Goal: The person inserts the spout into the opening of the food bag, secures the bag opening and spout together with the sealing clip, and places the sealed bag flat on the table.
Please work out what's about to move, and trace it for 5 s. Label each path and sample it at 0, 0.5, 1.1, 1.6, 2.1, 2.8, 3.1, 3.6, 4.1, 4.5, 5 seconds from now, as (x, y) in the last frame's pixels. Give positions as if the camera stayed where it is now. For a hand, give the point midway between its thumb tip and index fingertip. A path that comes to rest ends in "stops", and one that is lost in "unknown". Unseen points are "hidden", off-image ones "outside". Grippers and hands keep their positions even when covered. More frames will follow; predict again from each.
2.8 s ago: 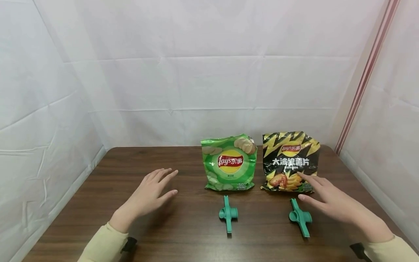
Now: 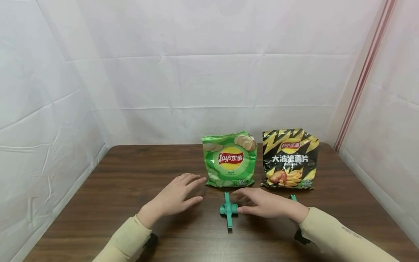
teal hinged sealing clip: (228, 210) (228, 210) (228, 211) (229, 212) (227, 214) (228, 207) (230, 202) (230, 197) (229, 195) (228, 196) (227, 192)
teal capped pour spout: (232, 209) (232, 209) (232, 208) (232, 210) (231, 212) (230, 205) (232, 199) (232, 193) (231, 192) (231, 191) (229, 187)
left hand: (201, 186) (202, 185) (202, 185) (202, 186) (202, 185) (205, 184) (207, 183) (211, 180) (213, 185) (211, 187) (209, 184)
right hand: (230, 198) (229, 201) (229, 205) (230, 207) (229, 207) (229, 199) (229, 194) (229, 187) (228, 185) (226, 185) (226, 179)

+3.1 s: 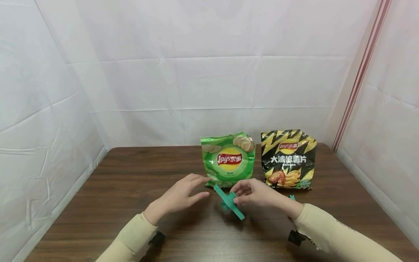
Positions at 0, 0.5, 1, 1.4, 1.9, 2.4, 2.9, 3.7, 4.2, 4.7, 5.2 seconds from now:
teal hinged sealing clip: (228, 202) (229, 197) (228, 196) (227, 196) (225, 193) (225, 190) (224, 190) (223, 193) (223, 195) (222, 196) (221, 198)
teal capped pour spout: (230, 199) (231, 193) (230, 192) (229, 192) (228, 188) (229, 185) (229, 184) (227, 187) (226, 188) (224, 190) (224, 191)
left hand: (207, 184) (210, 181) (212, 186) (210, 187) (208, 185) (209, 185) (206, 183) (202, 185) (201, 188) (199, 191) (201, 198)
right hand: (228, 194) (228, 187) (227, 186) (225, 186) (225, 180) (222, 181) (223, 181) (221, 184) (219, 185) (217, 187) (217, 189)

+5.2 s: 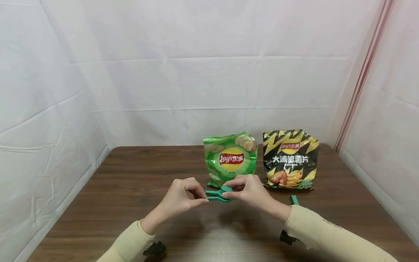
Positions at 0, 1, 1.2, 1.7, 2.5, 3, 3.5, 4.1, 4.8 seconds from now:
teal hinged sealing clip: (223, 197) (222, 206) (222, 208) (224, 210) (224, 212) stops
teal capped pour spout: (226, 191) (222, 195) (223, 195) (228, 193) (231, 190) (234, 189) (237, 186) (239, 183) (242, 180)
left hand: (203, 196) (199, 202) (200, 204) (202, 205) (200, 208) (199, 211) (200, 197) (198, 163) (202, 142)
right hand: (219, 188) (216, 191) (218, 190) (224, 187) (228, 184) (231, 183) (234, 179) (236, 177) (240, 174)

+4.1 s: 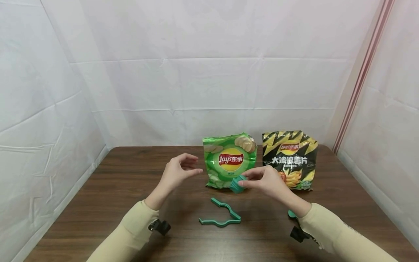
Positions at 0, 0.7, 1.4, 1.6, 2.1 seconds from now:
teal capped pour spout: (238, 183) (241, 181) (244, 175) (247, 168) (252, 156)
left hand: (197, 163) (202, 142) stops
right hand: (235, 177) (239, 175) (242, 169) (245, 163) (252, 152)

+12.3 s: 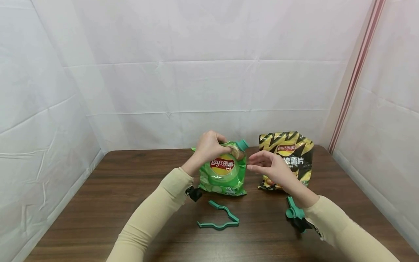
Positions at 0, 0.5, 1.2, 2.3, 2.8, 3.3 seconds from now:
right hand: (244, 162) (241, 175) (235, 190) (225, 210) (223, 214) (226, 220)

